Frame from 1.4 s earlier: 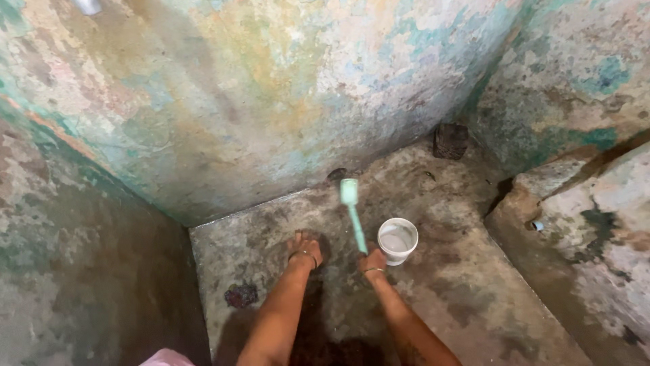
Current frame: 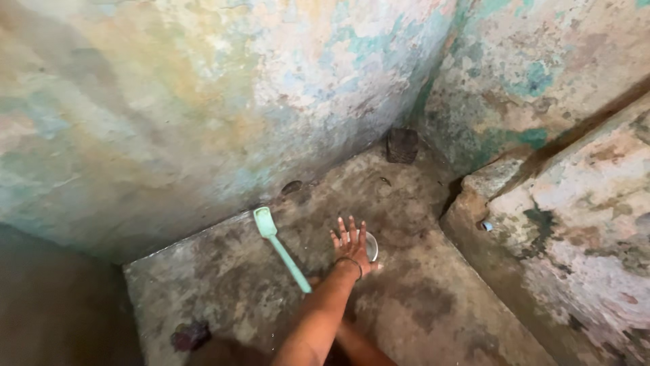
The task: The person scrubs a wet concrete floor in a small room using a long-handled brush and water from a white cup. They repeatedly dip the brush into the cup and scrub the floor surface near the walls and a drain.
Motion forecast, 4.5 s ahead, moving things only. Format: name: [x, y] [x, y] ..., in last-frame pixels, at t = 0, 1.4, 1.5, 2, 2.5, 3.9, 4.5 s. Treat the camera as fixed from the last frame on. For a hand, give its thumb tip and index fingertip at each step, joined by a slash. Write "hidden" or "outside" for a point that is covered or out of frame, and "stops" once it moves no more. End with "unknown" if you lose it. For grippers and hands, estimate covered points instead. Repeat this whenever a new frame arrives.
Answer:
mint green long-handled brush: [282, 251] [298, 249] [312, 243] [296, 248] [348, 231] [340, 231] [346, 229]
white plastic cup: [364, 249] [254, 259] [255, 260] [249, 261] stops
left hand: [378, 267]/[362, 221] [269, 277]/[245, 243] [270, 279]/[246, 243] [277, 261]/[253, 240] stops
right hand: [307, 311]/[308, 301] [326, 285]/[328, 273] [333, 277]/[336, 265] [326, 285]/[324, 273] [354, 272]/[360, 264] [357, 260]/[357, 264] [355, 270]/[361, 263]

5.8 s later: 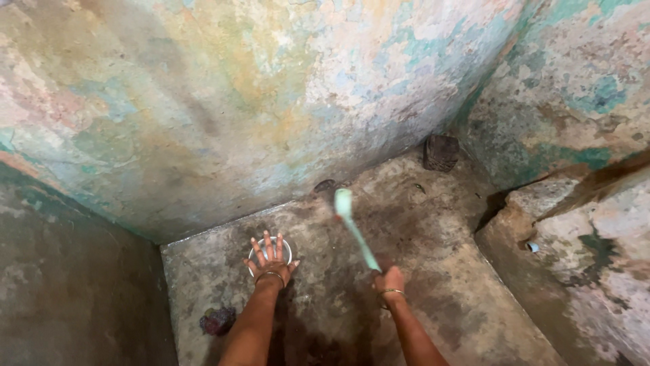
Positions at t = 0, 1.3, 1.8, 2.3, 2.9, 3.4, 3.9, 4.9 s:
mint green long-handled brush: [356, 233] [328, 240] [333, 240] [364, 230] [369, 230] [306, 254] [349, 233] [316, 243]
right hand: [373, 269]/[376, 262] [358, 275]/[355, 265] [350, 283]/[352, 268] [375, 272]/[381, 264] [384, 269]/[387, 264] [338, 285]/[337, 272] [366, 271]/[368, 270] [351, 279]/[351, 268]

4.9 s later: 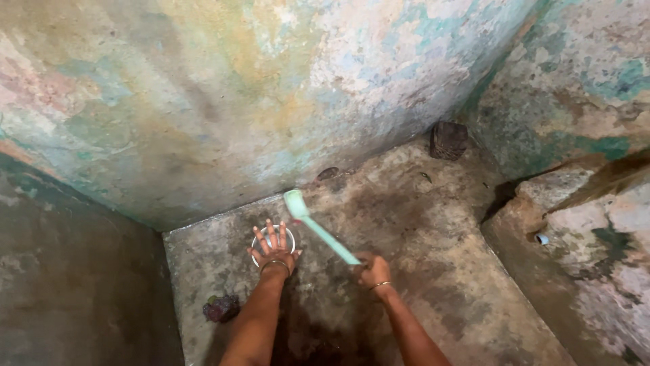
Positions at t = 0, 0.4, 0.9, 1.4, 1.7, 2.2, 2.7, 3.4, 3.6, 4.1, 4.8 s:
mint green long-handled brush: [320, 231] [379, 229] [369, 229] [320, 244] [390, 215] [336, 228] [331, 226] [328, 227] [350, 223] [324, 228] [323, 230]
right hand: [354, 268]/[355, 257] [426, 256]/[421, 244] [406, 263]/[407, 250] [367, 268]/[365, 254] [398, 257]/[404, 244] [369, 263]/[369, 252] [362, 264]/[362, 251] [356, 263]/[355, 250] [383, 255]/[381, 248] [357, 263]/[356, 250] [356, 260]/[358, 248]

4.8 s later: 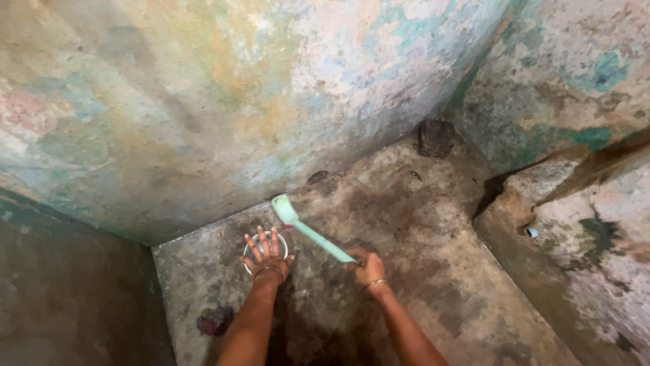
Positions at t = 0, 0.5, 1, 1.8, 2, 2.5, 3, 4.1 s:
mint green long-handled brush: [313, 235] [351, 218] [372, 214] [376, 215] [331, 229] [378, 212] [325, 229] [329, 226]
right hand: [348, 264]/[349, 251] [371, 264]/[372, 253] [391, 252]/[398, 245] [387, 256]/[394, 248] [360, 261]/[359, 255] [389, 254]/[393, 243] [362, 259]/[356, 249] [355, 266]/[356, 253]

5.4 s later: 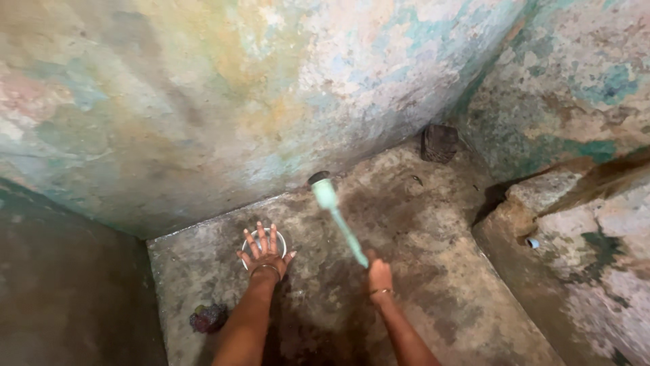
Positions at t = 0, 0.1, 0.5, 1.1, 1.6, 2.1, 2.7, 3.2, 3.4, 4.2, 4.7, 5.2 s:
mint green long-handled brush: [341, 224] [318, 231] [378, 216] [352, 222] [305, 237] [330, 226] [362, 218] [364, 216] [372, 216] [327, 227] [374, 217] [355, 218]
right hand: [364, 263]/[367, 257] [352, 270]/[352, 258] [388, 256]/[396, 246] [379, 258]/[382, 249] [345, 268]/[346, 257] [357, 268]/[358, 261] [378, 261]/[383, 256] [383, 256]/[389, 247] [381, 260]/[388, 252] [357, 263]/[362, 262] [389, 259]/[399, 251] [372, 257]/[377, 252]

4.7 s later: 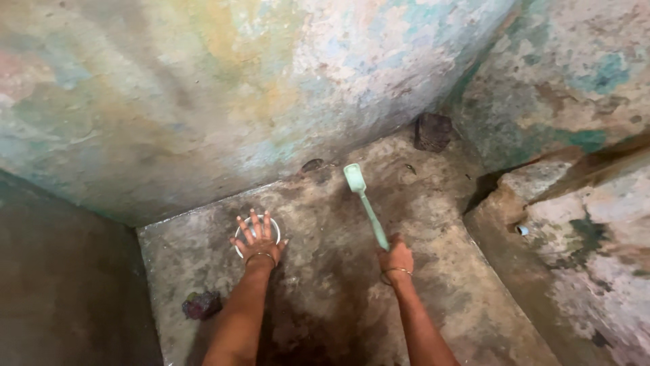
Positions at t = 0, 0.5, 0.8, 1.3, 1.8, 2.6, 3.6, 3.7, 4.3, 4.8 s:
mint green long-handled brush: [367, 206] [348, 208] [368, 212] [357, 209] [297, 229] [311, 223] [371, 207] [365, 210] [368, 209] [335, 215]
right hand: [381, 248]/[391, 241] [364, 246]/[370, 241] [367, 255]/[382, 242] [369, 251]/[376, 238] [331, 269]/[330, 255] [343, 266]/[342, 255] [373, 249]/[383, 234] [371, 255]/[375, 241] [371, 251]/[376, 240] [359, 259]/[357, 246]

